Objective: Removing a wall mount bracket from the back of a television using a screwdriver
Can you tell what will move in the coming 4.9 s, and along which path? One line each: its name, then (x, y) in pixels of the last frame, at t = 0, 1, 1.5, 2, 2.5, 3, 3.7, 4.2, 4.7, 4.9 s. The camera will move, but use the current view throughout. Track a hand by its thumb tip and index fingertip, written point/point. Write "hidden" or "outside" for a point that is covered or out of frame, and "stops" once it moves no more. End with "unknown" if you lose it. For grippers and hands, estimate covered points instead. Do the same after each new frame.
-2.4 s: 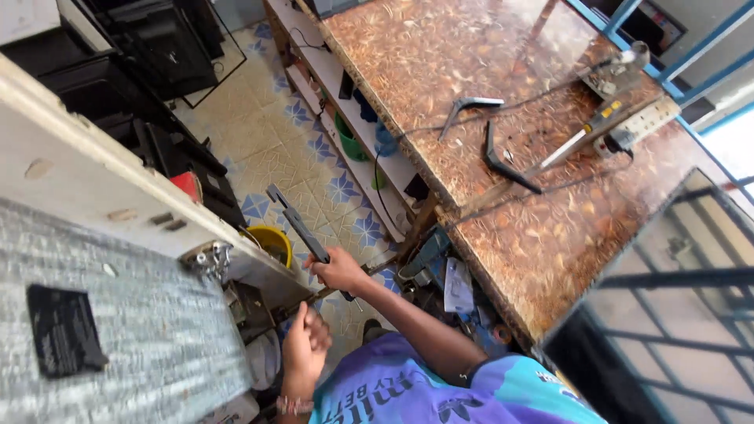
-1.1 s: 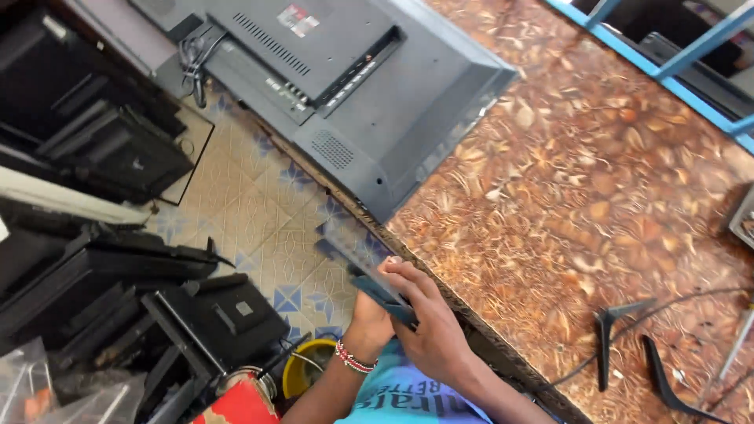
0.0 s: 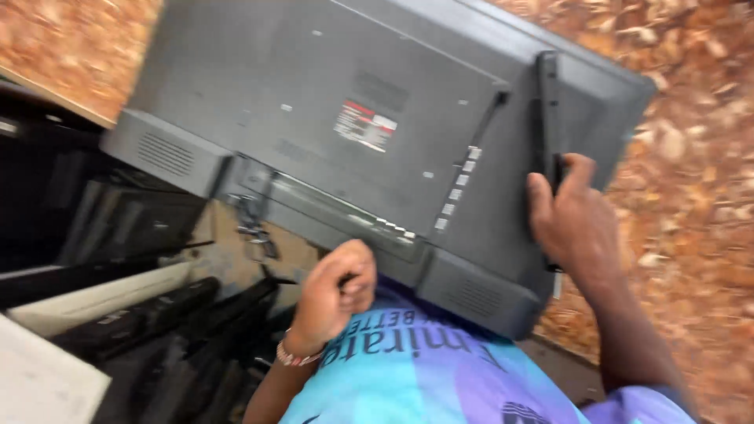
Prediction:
black metal mount bracket: (550, 159) (491, 184) (409, 146) (396, 146) (345, 135) stops
black metal mount bracket: (549, 141) (526, 177) (485, 185) stops
black plastic spacer: hidden hidden hidden hidden (257, 125) (460, 95) (454, 94) stops
black plastic spacer: hidden hidden hidden hidden hidden hidden (268, 94) (266, 86) (308, 24) (310, 25)
bunch of screws, washers and spacers: hidden hidden hidden hidden (262, 132) (264, 112) (249, 111) (256, 105) (249, 88) (247, 81)
left hand: (358, 255)/(356, 273) (295, 92)/(284, 105) (255, 62)/(264, 84) (278, 64)/(263, 104) (264, 148)/(254, 152) (250, 101)/(263, 118) (240, 91)/(287, 102) (239, 87)/(280, 99) (215, 26)/(225, 51) (217, 43)/(225, 49)
right hand: (534, 178)/(565, 166) (507, 200)/(516, 204) (397, 204)/(405, 188) (375, 180)/(392, 170) (283, 135)/(267, 115) (447, 101)/(457, 88) (337, 86)/(333, 70) (253, 76)/(255, 63) (294, 20)/(283, 1) (294, 27)/(284, 9)

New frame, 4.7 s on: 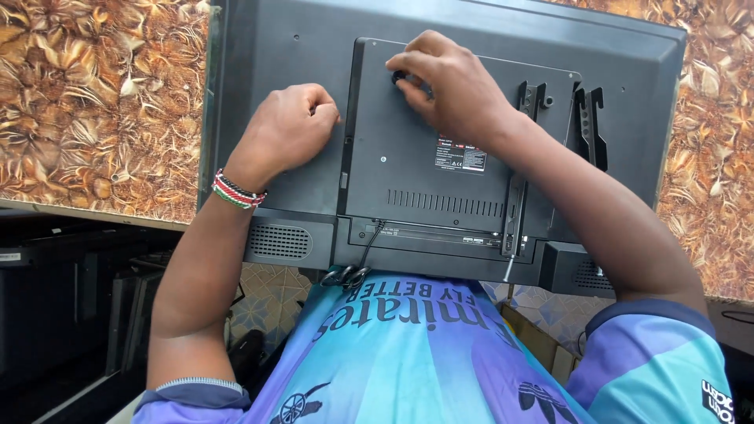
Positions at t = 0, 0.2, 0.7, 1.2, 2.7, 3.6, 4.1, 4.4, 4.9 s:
bunch of screws, washers and spacers: (345, 153) (337, 147) (319, 134) hidden (442, 141) stops
left hand: (325, 109)/(332, 129) (318, 123)/(323, 126) (324, 140)/(329, 139) (446, 155)/(448, 156) (417, 203)/(409, 188) (428, 203)/(419, 195) (439, 117)/(442, 104) (444, 147)/(458, 131) (444, 143)/(437, 145)
right hand: (403, 82)/(390, 67) (398, 87)/(384, 74) (463, 112)/(450, 80) (566, 219)/(565, 189) (706, 259)/(681, 247) outside unknown

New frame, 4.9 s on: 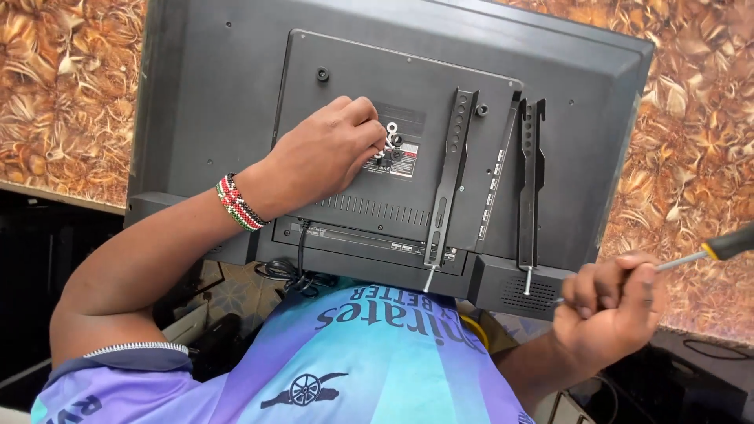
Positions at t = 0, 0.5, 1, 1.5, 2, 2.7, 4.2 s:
black and yellow screwdriver: (701, 254) (677, 226) (730, 256) (492, 247) (499, 217) (630, 241) (722, 261)
silver screw with washer: hidden hidden (416, 176) (455, 292) (467, 298) (534, 261) (634, 260)
left hand: (379, 146)/(372, 148) (371, 155)/(385, 136) (415, 184)/(417, 173) (455, 296)/(445, 280) (468, 306)/(466, 303) (487, 145)/(503, 91) (485, 136)/(486, 73)
right hand: (649, 271)/(620, 272) (625, 255)/(595, 248) (654, 274)/(635, 276) (461, 294)/(447, 279) (460, 301)/(461, 293) (539, 275)/(539, 269) (641, 274)/(634, 271)

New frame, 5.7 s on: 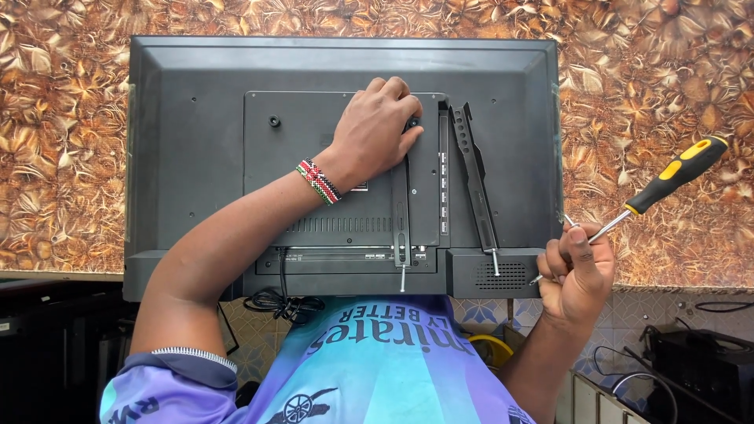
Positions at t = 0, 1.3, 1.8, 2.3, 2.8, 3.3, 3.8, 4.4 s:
black metal mount bracket: (401, 188) (402, 179) (409, 171) (405, 168) (391, 147) (389, 136) (391, 137) (401, 157)
black and yellow screwdriver: (639, 204) (636, 199) (637, 200) (632, 196) (611, 199) (597, 213) (595, 213) (624, 201)
left hand: (420, 130)/(413, 117) (396, 126)/(402, 103) (403, 118)/(409, 98) (400, 117)/(406, 96) (382, 115)/(383, 84) (377, 116)/(377, 83) (387, 113)/(383, 88) (397, 121)/(389, 97)

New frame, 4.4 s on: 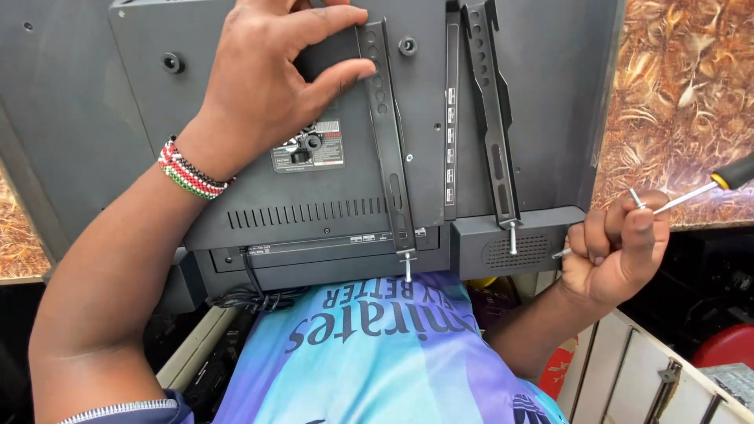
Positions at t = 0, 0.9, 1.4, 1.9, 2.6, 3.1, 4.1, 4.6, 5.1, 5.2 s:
black metal mount bracket: (388, 137) (409, 137) (415, 133) (412, 124) (411, 123) (414, 129) (414, 129) (416, 139) stops
black and yellow screwdriver: (713, 184) (722, 193) (715, 190) (711, 189) (715, 188) (717, 188) (461, 65) outside outside outside
silver screw with washer: (636, 199) (635, 199) (632, 198) (631, 198) (631, 198) (626, 198) (435, 137) (422, 48) (419, 56) (417, 55)
left hand: (377, 68)/(359, 20) (402, 53)/(394, 7) (404, 53)/(398, 6) (404, 45)/(371, 33) (406, 47)/(394, 2) (393, 19)/(333, 36) (357, 105)/(372, 76) (428, 97)/(377, 13) (430, 92)/(376, 13) (430, 99)/(372, 6)
right hand: (644, 215)/(638, 207) (642, 215)/(633, 212) (641, 216)/(631, 214) (640, 216)/(628, 214) (639, 216)/(629, 211) (635, 214)/(624, 214) (443, 148)/(449, 152) (445, 45)/(439, 62) (424, 59)/(436, 62) (421, 59)/(437, 61)

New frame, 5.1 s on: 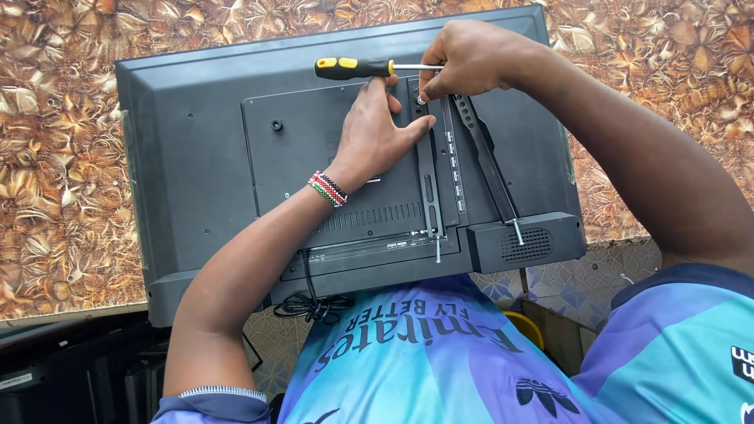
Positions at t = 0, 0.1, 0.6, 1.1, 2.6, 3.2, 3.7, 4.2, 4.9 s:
black and yellow screwdriver: (384, 68) (384, 68) (380, 69) (379, 60) (489, 58) (494, 50) stops
left hand: (431, 119)/(395, 84) (432, 122)/(392, 80) (433, 122)/(390, 83) (429, 123)/(395, 80) (412, 108)/(422, 92) (475, 310)/(486, 305) (388, 384)/(430, 372) (408, 316)/(439, 361) (411, 111)/(417, 97)
right hand: (425, 96)/(432, 98) (423, 96)/(432, 98) (420, 102)/(430, 98) (428, 72)/(424, 90) (432, 84)/(431, 86) (434, 83)/(431, 86) (434, 79)/(430, 84) stops

